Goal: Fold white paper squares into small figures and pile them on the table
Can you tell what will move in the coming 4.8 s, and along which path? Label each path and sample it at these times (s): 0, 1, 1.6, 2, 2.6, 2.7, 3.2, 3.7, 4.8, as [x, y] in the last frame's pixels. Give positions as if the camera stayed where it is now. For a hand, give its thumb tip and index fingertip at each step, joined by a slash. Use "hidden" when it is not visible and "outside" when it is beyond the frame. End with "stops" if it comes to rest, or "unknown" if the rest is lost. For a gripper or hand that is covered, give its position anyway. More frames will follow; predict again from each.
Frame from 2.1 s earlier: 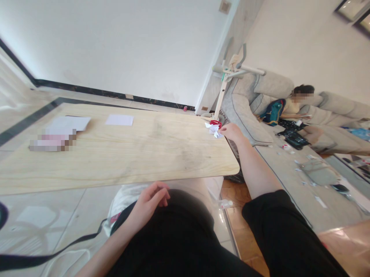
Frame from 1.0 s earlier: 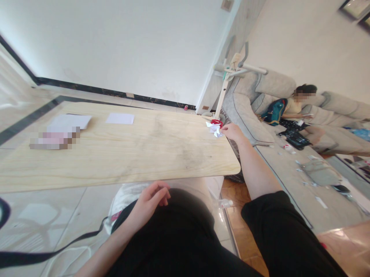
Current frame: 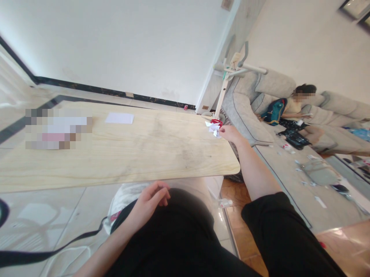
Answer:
small folded white paper piece: [216, 134] [216, 134] [216, 134] [206, 141] [171, 165] [169, 168] [162, 178] [163, 179] [163, 174]
small folded white paper piece: [220, 131] [226, 135] [221, 139] stops
left hand: [168, 188]/[170, 192] [168, 187]/[169, 191] [167, 187]/[169, 191] [167, 186]/[169, 190] [174, 172]/[172, 158] [173, 172]/[173, 161] [171, 179]/[172, 169] [171, 182]/[173, 171] [166, 173]/[168, 166]
right hand: [220, 133]/[219, 134] [227, 135]/[227, 136] [221, 133]/[220, 133] unknown

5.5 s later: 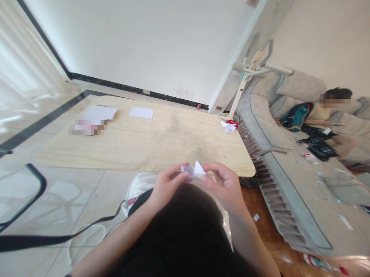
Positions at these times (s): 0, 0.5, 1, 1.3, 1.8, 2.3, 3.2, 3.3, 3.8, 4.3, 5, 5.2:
small folded white paper piece: [199, 169] [193, 171] [193, 169] [191, 171] [191, 172] [193, 172] [189, 174] stops
left hand: [189, 172]/[190, 166] [188, 172]/[196, 174] [187, 169]/[193, 172] [186, 169]/[193, 171] [188, 174]/[192, 171] [187, 172]/[191, 170] [187, 173]/[190, 166] [187, 172]/[190, 166] [186, 173]/[190, 166] [188, 172]/[192, 168] [187, 173]/[191, 167] [187, 172]/[190, 165]
right hand: [202, 175]/[201, 171] [197, 177]/[194, 173] [198, 176]/[195, 173] [195, 177]/[191, 175] [197, 177]/[191, 175] [199, 179]/[194, 176] [193, 177]/[185, 174] [193, 176]/[185, 174] [196, 177]/[187, 169] [197, 177]/[188, 168] [201, 180]/[188, 170] [200, 181]/[186, 171]

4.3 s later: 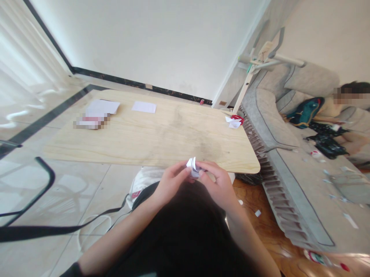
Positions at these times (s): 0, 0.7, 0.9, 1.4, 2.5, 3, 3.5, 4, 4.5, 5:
small folded white paper piece: [195, 168] [195, 170] [193, 168] [193, 169] [193, 171] [194, 175] [194, 172] stops
left hand: [193, 168]/[197, 164] [192, 168]/[196, 162] [191, 167]/[194, 160] [190, 169]/[194, 162] [189, 170]/[191, 157] [191, 173]/[194, 163] [189, 175]/[194, 166] [189, 174]/[194, 172] [191, 176]/[193, 166] [186, 173]/[192, 165]
right hand: [201, 172]/[192, 164] [205, 175]/[192, 165] [204, 177]/[190, 166] [203, 177]/[190, 168] [207, 173]/[203, 169] [199, 174]/[196, 170] [199, 174]/[193, 168] [199, 174]/[195, 171] [201, 173]/[195, 169] [199, 175]/[193, 166]

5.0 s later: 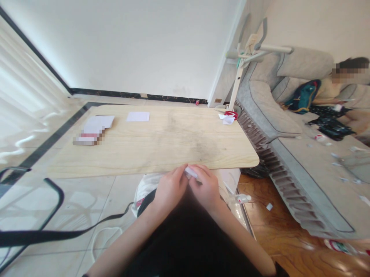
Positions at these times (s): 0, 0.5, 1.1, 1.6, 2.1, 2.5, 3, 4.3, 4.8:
small folded white paper piece: [191, 172] [192, 173] [196, 183] [191, 165] [195, 168] [198, 166] [196, 165] [234, 129] [237, 130]
small folded white paper piece: [191, 172] [193, 173] [196, 183] [192, 165] [196, 167] [199, 166] [196, 165] [234, 129] [237, 130]
left hand: [183, 175]/[188, 166] [184, 175]/[188, 168] [189, 185]/[194, 177] [189, 170]/[186, 166] [192, 176]/[189, 169] [193, 179]/[194, 170] [187, 177]/[194, 168] [185, 172]/[189, 165] [79, 120]/[85, 118]
right hand: [196, 175]/[188, 167] [197, 175]/[190, 169] [202, 183]/[202, 180] [199, 174]/[205, 163] [197, 171]/[197, 170] [198, 170]/[198, 169] [197, 166]/[194, 166] [236, 128]/[235, 132] unknown

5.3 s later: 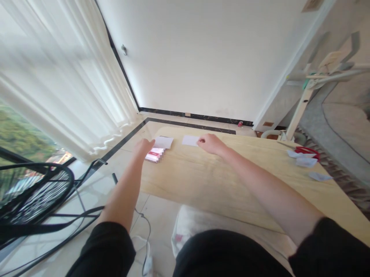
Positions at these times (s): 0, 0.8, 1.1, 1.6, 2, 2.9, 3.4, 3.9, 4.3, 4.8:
white paper sheet: [162, 142] [162, 133] [161, 126] [161, 136] [162, 140] [161, 146] stops
left hand: [156, 141]/[152, 145] [153, 132]/[153, 135] [152, 128]/[151, 128] [153, 136]/[153, 136] [153, 138]/[154, 139] [155, 141]/[156, 143] stops
right hand: [199, 144]/[200, 148] [170, 136]/[171, 135] [171, 130]/[171, 129] [171, 139]/[172, 140] [171, 141]/[173, 144] [169, 143]/[171, 146] [169, 144]/[171, 145] stops

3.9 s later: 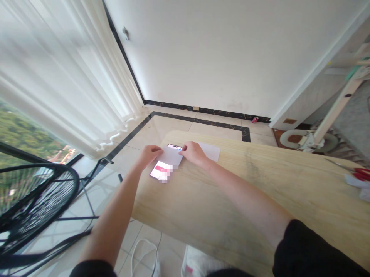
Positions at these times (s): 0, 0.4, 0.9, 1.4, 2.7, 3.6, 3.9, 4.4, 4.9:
white paper sheet: [171, 155] [171, 156] [172, 155] [174, 152] outside outside outside outside outside
left hand: [164, 152]/[164, 153] [164, 152]/[163, 153] [163, 151]/[163, 152] [161, 149]/[161, 152] outside outside outside outside unknown
right hand: [180, 153]/[182, 153] [181, 153]/[181, 152] [182, 151]/[182, 152] [183, 148]/[184, 149] outside outside outside outside outside

